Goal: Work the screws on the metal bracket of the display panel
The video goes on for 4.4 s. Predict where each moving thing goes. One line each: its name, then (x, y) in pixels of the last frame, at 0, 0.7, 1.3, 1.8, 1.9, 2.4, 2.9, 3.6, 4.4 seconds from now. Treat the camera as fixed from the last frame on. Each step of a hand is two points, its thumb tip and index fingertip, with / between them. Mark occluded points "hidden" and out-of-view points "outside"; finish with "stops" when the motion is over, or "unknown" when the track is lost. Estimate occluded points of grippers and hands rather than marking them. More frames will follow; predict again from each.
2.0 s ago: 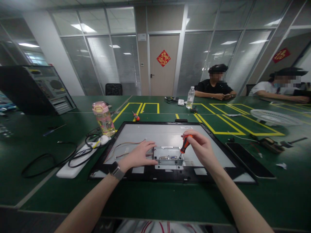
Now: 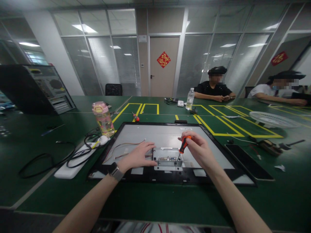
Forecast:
right hand: (187, 139)/(184, 135) (189, 138)/(184, 136) (188, 138)/(181, 133) (186, 138)/(183, 132) (188, 137)/(182, 131) (184, 140)/(181, 130) (183, 140)/(180, 130) stops

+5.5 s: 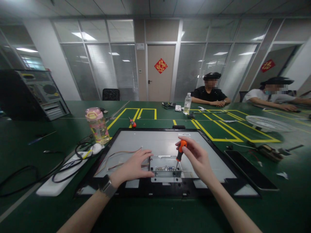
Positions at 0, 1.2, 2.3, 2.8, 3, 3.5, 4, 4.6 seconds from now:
orange and black screwdriver: (180, 153) (182, 154) (181, 152) (180, 154) (180, 153) (179, 153) (179, 154) (173, 153)
right hand: (183, 147)/(179, 139) (184, 147)/(180, 142) (183, 146)/(178, 137) (180, 150)/(177, 137) (181, 150)/(177, 137) (180, 149)/(177, 137) (180, 152)/(177, 139) (177, 148)/(179, 139)

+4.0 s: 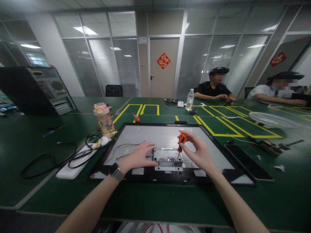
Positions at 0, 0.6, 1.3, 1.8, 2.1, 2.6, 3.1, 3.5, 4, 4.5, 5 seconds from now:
orange and black screwdriver: (180, 146) (175, 145) (172, 148) (172, 148) (167, 149) (162, 151) (166, 149) stops
right hand: (181, 143)/(179, 132) (179, 140)/(181, 132) (174, 145)/(176, 136) (174, 145)/(176, 136) (170, 147)/(168, 139) (161, 144)/(158, 145) (172, 140)/(165, 138) (172, 140)/(165, 138) (172, 140)/(164, 139) (169, 143)/(164, 138) (170, 143)/(164, 140)

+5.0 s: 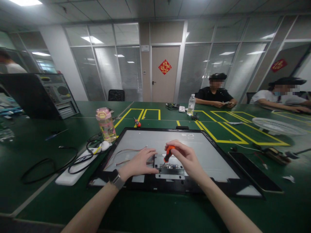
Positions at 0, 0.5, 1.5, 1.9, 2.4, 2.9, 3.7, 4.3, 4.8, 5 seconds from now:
right hand: (171, 149)/(165, 146) (171, 149)/(165, 143) (173, 147)/(168, 136) (174, 146)/(169, 135) (171, 148)/(169, 142) (172, 147)/(169, 142) (172, 148)/(169, 138) stops

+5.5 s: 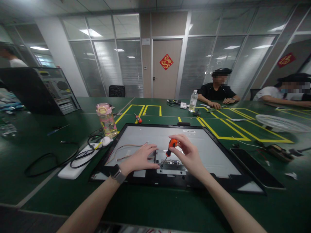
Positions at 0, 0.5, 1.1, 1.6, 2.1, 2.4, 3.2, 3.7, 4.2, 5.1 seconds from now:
right hand: (171, 147)/(168, 137) (172, 146)/(170, 134) (171, 147)/(169, 137) (174, 144)/(172, 132) (175, 143)/(171, 133) (176, 142)/(172, 131) (174, 144)/(170, 132) (172, 147)/(169, 136) (173, 145)/(170, 133) (174, 146)/(171, 134)

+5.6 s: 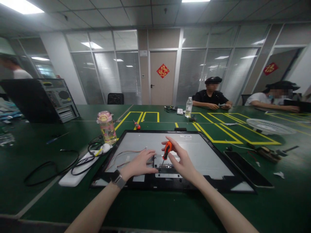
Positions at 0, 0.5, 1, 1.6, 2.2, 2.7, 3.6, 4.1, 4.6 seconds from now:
right hand: (169, 153)/(166, 137) (169, 152)/(165, 139) (170, 150)/(166, 140) (171, 149)/(166, 139) (171, 149)/(166, 137) (172, 147)/(166, 142) (172, 148)/(167, 144) (173, 145)/(167, 143) (172, 146)/(167, 141)

